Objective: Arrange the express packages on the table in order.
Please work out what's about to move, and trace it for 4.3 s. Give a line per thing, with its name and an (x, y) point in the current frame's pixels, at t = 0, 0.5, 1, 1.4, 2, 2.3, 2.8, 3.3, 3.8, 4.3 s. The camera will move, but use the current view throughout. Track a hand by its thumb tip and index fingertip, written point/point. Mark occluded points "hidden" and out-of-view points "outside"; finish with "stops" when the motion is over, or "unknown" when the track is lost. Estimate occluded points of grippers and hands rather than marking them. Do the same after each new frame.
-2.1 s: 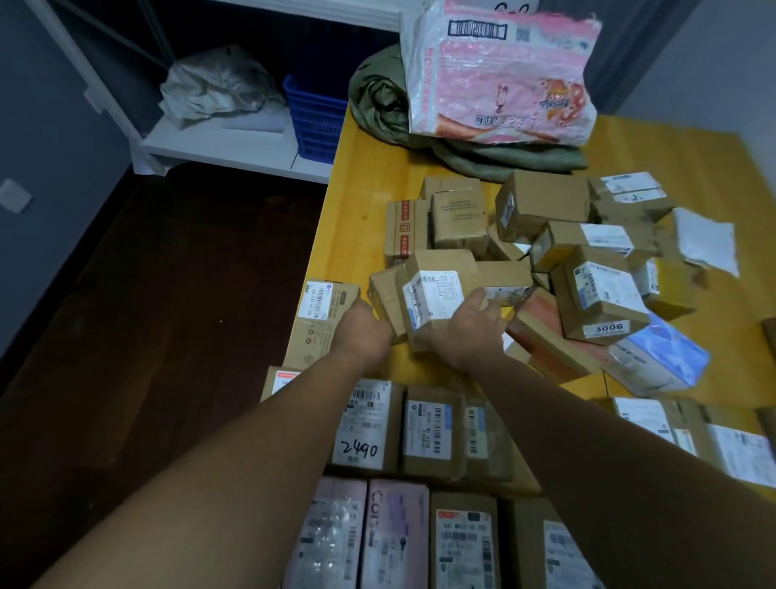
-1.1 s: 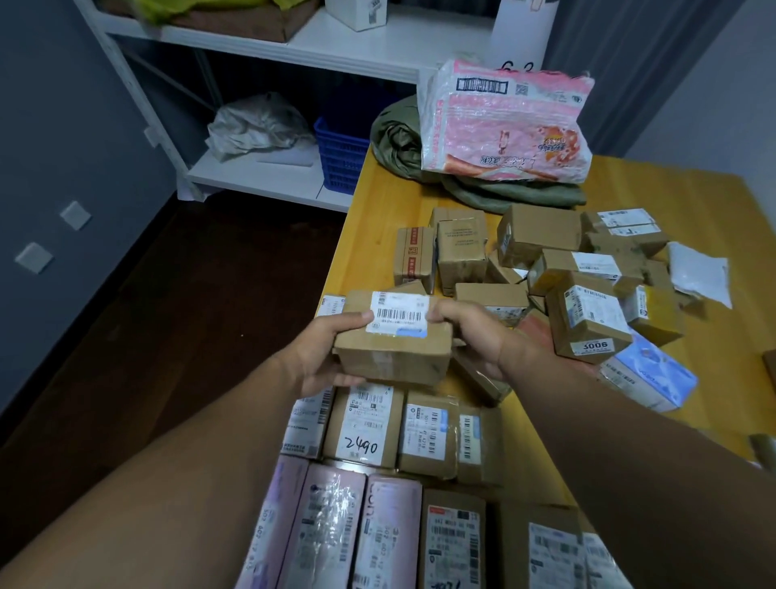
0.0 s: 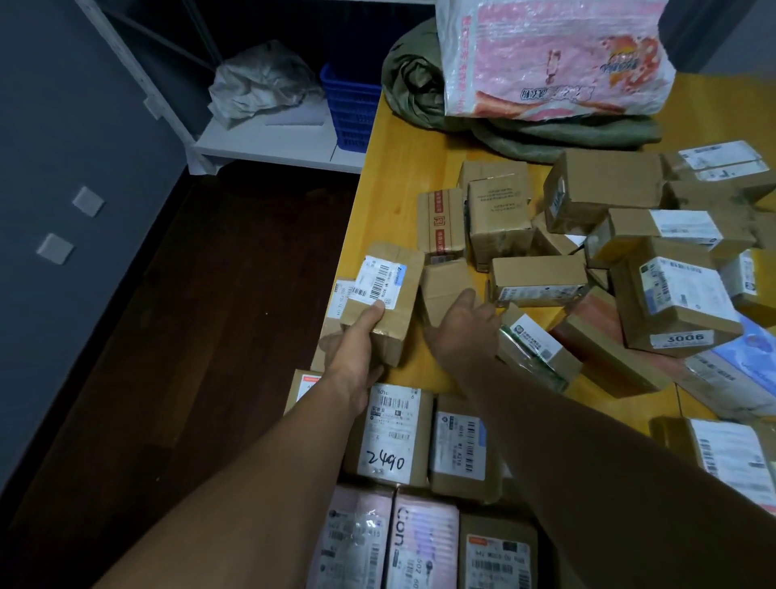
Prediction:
taped brown box with white and blue label: (383, 300) (406, 319) (403, 321) (404, 319) (412, 339) (402, 333) stops
brown cube box with large white label: (446, 289) (465, 318) (457, 340) (460, 298) (463, 303) (465, 308) (519, 360) (621, 407) (680, 473) (678, 480)
left hand: (384, 306)/(361, 330) (390, 352)/(379, 338) (381, 347)/(380, 329) (393, 319)/(378, 278) (422, 333)/(408, 274) (419, 308)/(406, 263) (482, 297)/(495, 322) (611, 395)/(583, 380) (639, 457)/(638, 450) (656, 487)/(647, 477)
right hand: (423, 325)/(471, 295) (448, 325)/(507, 301) (443, 337)/(501, 312) (446, 318)/(497, 286) (452, 326)/(500, 295) (459, 317)/(507, 294) (573, 314)/(546, 330) (652, 402)/(637, 378) (692, 465)/(674, 441) (721, 504)/(696, 479)

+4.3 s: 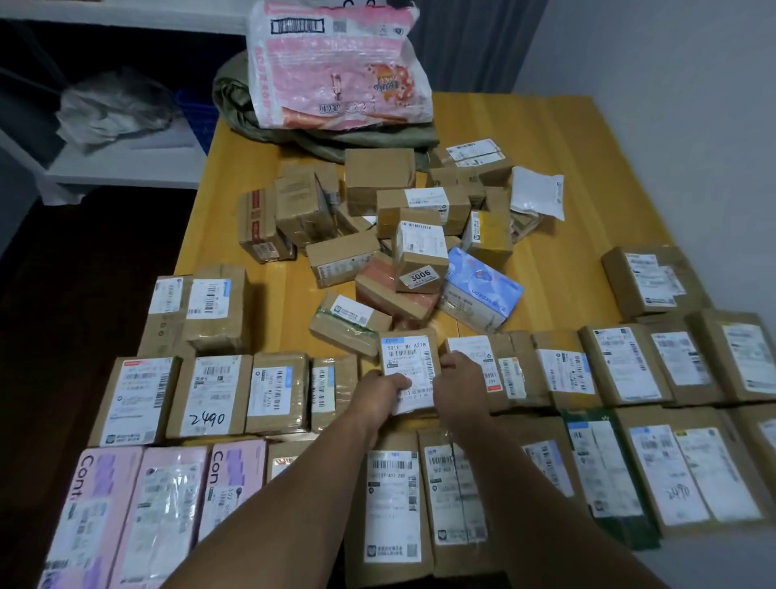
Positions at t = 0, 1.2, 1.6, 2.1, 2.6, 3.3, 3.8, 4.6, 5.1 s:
brown cube box with large white label: (410, 370) (414, 386) (422, 387) stops
small box with green tape: (350, 324) (350, 324) (346, 319) (341, 320) (341, 316) (346, 316) (362, 309) (376, 369) (374, 375)
left hand: (406, 383)/(407, 379) (378, 375)/(373, 365) (338, 354)/(342, 351) (352, 361)/(347, 359) (349, 361)/(346, 361) (356, 365)/(350, 345) (342, 345)/(334, 332) (345, 384)/(356, 380) (349, 390)/(361, 383)
right hand: (443, 383)/(431, 371) (415, 369)/(415, 354) (367, 344)/(374, 313) (365, 341)/(368, 307) (365, 339)/(370, 307) (359, 338)/(378, 312) (358, 338)/(389, 317) (362, 407)/(400, 373) (370, 400)/(393, 377)

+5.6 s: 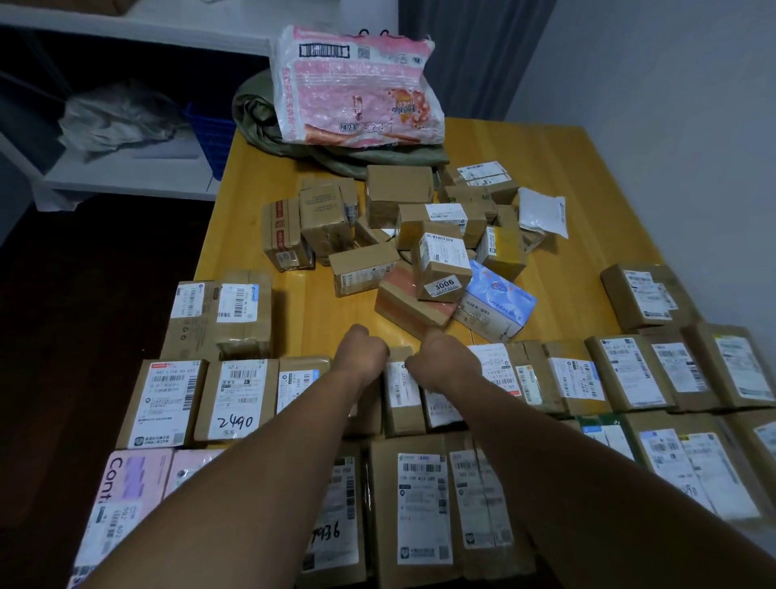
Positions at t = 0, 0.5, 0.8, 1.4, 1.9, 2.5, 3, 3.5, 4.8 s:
red-sided brown box marked 5041: (411, 301) (412, 285) (423, 279) (413, 284) (415, 274) (424, 278) (368, 283) (305, 287) (277, 297)
brown box marked 3006: (443, 262) (438, 253) (437, 251) (474, 261) (475, 252) (475, 249) (491, 262) stops
small oblong brown box with white label: (365, 267) (365, 267) (365, 267) (365, 267) (365, 267) (365, 267) (365, 267) (365, 267) (353, 255)
left hand: (378, 349)/(370, 335) (403, 294)/(404, 288) (433, 296)/(419, 283) (452, 318)/(443, 280) (455, 299)/(422, 265) (410, 273)/(393, 256) (349, 274)/(338, 275) (264, 275)/(273, 275) (265, 285)/(257, 271)
right hand: (413, 356)/(425, 347) (422, 270)/(471, 249) (427, 256)/(467, 244) (482, 288)/(514, 248) (481, 250)/(511, 220) (466, 266)/(477, 247) (394, 270)/(414, 265) (321, 276)/(326, 294) (345, 275)/(358, 263)

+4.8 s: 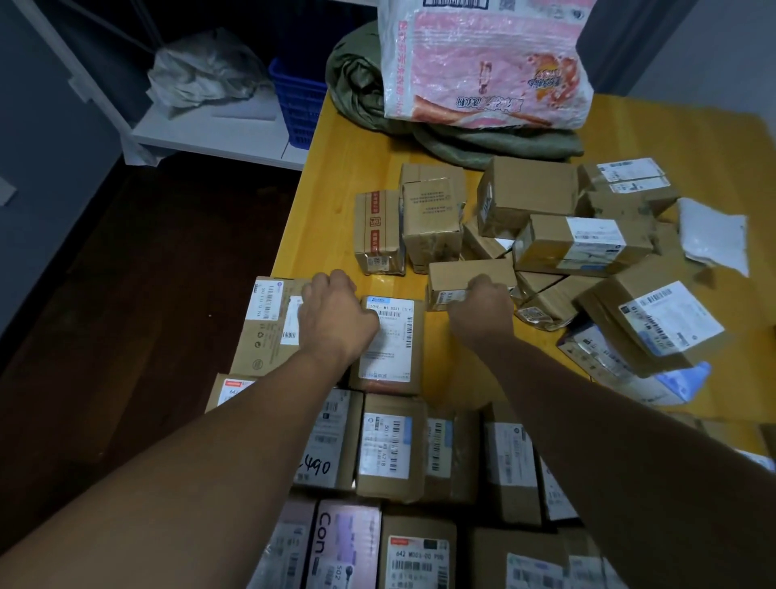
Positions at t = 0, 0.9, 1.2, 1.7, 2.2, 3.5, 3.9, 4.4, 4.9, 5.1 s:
brown box marked 3006: (655, 316) (655, 316) (655, 316) (655, 316) (655, 316) (655, 316) (655, 316) (637, 303) (584, 330) (570, 351)
small oblong brown box with white label: (470, 282) (457, 302) (467, 351) (458, 335) (460, 336) (450, 354) (466, 359) stops
left hand: (363, 310)/(355, 291) (420, 352)/(384, 315) (425, 359)/(383, 318) (428, 358)/(385, 317) (430, 358)/(392, 322) (428, 364)/(385, 320) (461, 349)/(432, 324) (502, 352)/(478, 328) (579, 374)/(554, 273) (570, 401)/(552, 323)
right hand: (455, 304)/(470, 289) (464, 314)/(465, 272) (462, 347)/(449, 321) (463, 325)/(499, 323) (448, 361)/(484, 339) (452, 356)/(482, 345) (570, 322)/(585, 308) (630, 333)/(698, 297) (621, 370)/(622, 310) (594, 374)/(581, 314)

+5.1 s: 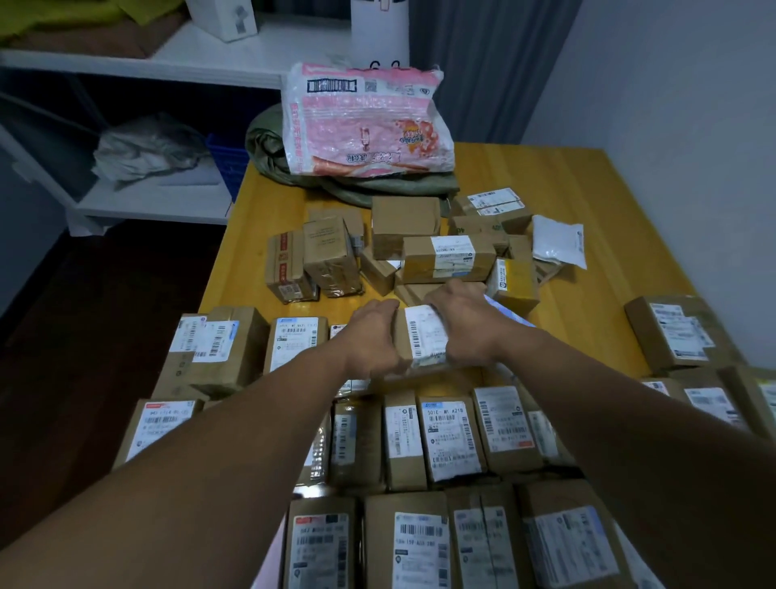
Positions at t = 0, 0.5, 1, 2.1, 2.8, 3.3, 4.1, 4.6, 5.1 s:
brown box marked 3006: (421, 335) (397, 313) (400, 338) stops
blue and white printed box: (509, 318) (509, 318) (509, 318) (509, 318) (490, 328) (497, 327) (478, 347) (465, 348) (457, 340)
left hand: (413, 370)/(401, 315) (415, 352)/(362, 328) (342, 347)/(326, 334) (358, 352)/(346, 327) (409, 365)/(391, 352) (418, 356)/(396, 339) (431, 369)/(421, 362) (443, 343)/(436, 350) (424, 349)/(433, 345)
right hand: (434, 349)/(423, 305) (383, 308)/(410, 317) (379, 334)/(420, 322) (423, 338)/(442, 327) (496, 346)/(513, 319) (505, 336)/(518, 310) (492, 336)/(500, 341) (484, 325)/(483, 343) (465, 339)/(465, 342)

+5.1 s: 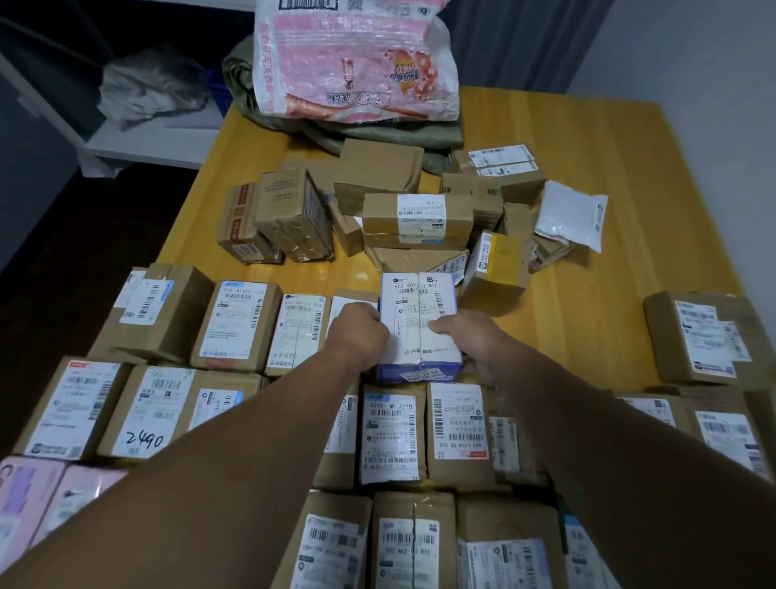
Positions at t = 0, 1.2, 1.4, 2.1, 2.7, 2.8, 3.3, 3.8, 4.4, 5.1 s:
small box with yellow tape: (495, 270) (498, 267) (499, 263) (507, 294) (513, 320) (517, 319) (500, 322) (479, 336) stops
left hand: (372, 333)/(386, 329) (421, 336)/(416, 324) (433, 348)/(411, 324) (433, 353)/(407, 324) (432, 356)/(412, 333) (435, 352)/(417, 335) (449, 338)/(426, 339) (444, 346)/(423, 336) (442, 333)/(432, 331) (417, 269)/(380, 253)
right hand: (424, 327)/(426, 329) (479, 273)/(538, 257) (467, 265)/(534, 249) (517, 285)/(539, 258) (531, 326)/(549, 323) (531, 317)/(556, 303) (480, 331)/(515, 294) (468, 343)/(497, 321) (480, 342)/(501, 325) (471, 267)/(482, 240)

